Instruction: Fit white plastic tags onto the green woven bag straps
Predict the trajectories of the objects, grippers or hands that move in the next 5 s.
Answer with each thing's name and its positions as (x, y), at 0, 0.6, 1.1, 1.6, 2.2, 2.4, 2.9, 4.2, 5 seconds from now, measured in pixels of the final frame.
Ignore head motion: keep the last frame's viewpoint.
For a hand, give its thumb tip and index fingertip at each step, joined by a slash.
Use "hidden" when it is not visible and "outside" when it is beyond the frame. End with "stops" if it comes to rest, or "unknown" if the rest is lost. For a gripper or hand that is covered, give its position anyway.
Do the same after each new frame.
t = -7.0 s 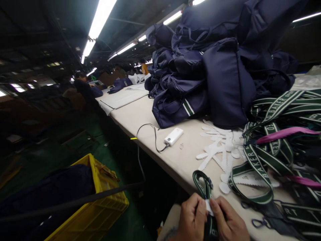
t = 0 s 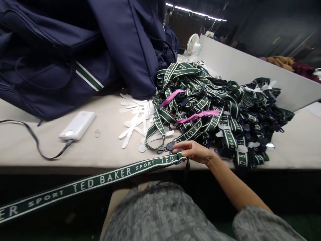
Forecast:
green woven bag strap: (100, 180) (100, 180) (111, 195) (117, 201) (98, 194) (93, 190) (97, 210) (113, 210) (119, 215)
right hand: (183, 157)/(174, 148) (197, 145)/(193, 139) (166, 151)/(160, 156) (93, 180)/(90, 154) (126, 226)/(129, 211) (119, 210)/(108, 203) (77, 192)/(93, 193) (103, 198)/(113, 206) (97, 198)/(98, 184)

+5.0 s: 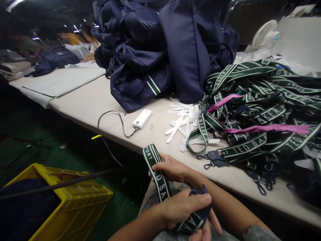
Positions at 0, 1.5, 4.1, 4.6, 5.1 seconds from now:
green woven bag strap: (165, 191) (169, 177) hidden (141, 171) (144, 164)
white plastic tag: hidden hidden (187, 126) (185, 125) (183, 137)
left hand: (208, 193)/(217, 237) (158, 156)/(164, 152) unknown
right hand: (152, 170)/(152, 162) (165, 164)/(162, 164) (185, 136)/(187, 139) (196, 127)/(197, 132) (179, 142)/(180, 140)

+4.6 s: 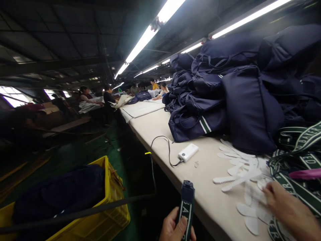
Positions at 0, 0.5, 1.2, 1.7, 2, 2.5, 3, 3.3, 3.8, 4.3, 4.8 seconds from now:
green woven bag strap: (186, 213) (194, 207) (196, 207) (214, 233) (209, 229) (214, 232) (211, 211) (227, 228) (226, 230) outside outside
white plastic tag: (244, 179) (247, 197) (229, 205) (220, 216) (218, 220) (226, 219) (234, 223) (210, 213) (213, 220) (208, 225) outside
left hand: (186, 214)/(190, 219) (196, 198)/(198, 205) (199, 203)/(198, 208) (220, 224)/(218, 234) (214, 218)/(210, 225) (219, 219)/(219, 236) (218, 220)/(211, 218) outside outside (220, 239)/(215, 232) outside/(221, 240)
right hand: (266, 191)/(269, 201) (243, 202)/(241, 200) (217, 196)/(219, 201) (213, 214)/(214, 228) (216, 220)/(217, 233) (232, 215)/(226, 215) (239, 237)/outside (223, 236)/outside (226, 227)/outside (224, 235)/outside outside

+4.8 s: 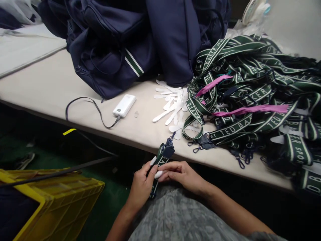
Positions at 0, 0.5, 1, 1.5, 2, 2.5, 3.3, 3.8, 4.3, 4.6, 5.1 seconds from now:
green woven bag strap: (160, 166) (160, 171) (161, 175) (161, 179) stops
white plastic tag: (157, 171) (156, 165) (152, 168) (156, 164) (155, 164) (153, 166) (155, 167) (153, 167) (155, 167) (155, 167) (156, 169)
left hand: (157, 166)/(159, 159) (160, 167)/(163, 162) (156, 170)/(156, 168) (155, 165)/(157, 171) (154, 163)/(156, 166) (152, 166)/(155, 170) (150, 171)/(156, 171) (149, 170)/(154, 174) (149, 171)/(154, 172) (151, 164)/(151, 167) (153, 161)/(154, 168)
right hand: (164, 174)/(158, 173) (162, 171)/(157, 174) (157, 171)/(155, 171) (158, 165)/(161, 169) (155, 166)/(159, 167) (155, 168)/(158, 170) (154, 167)/(156, 170) (153, 167)/(153, 167) (155, 167)/(156, 168) (155, 167)/(154, 169) (158, 171)/(161, 171)

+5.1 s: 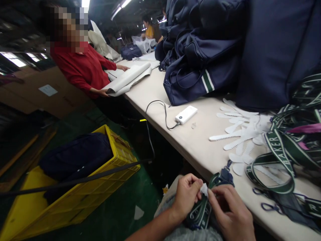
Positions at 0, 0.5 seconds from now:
right hand: (208, 195)/(210, 197) (210, 188)/(214, 205)

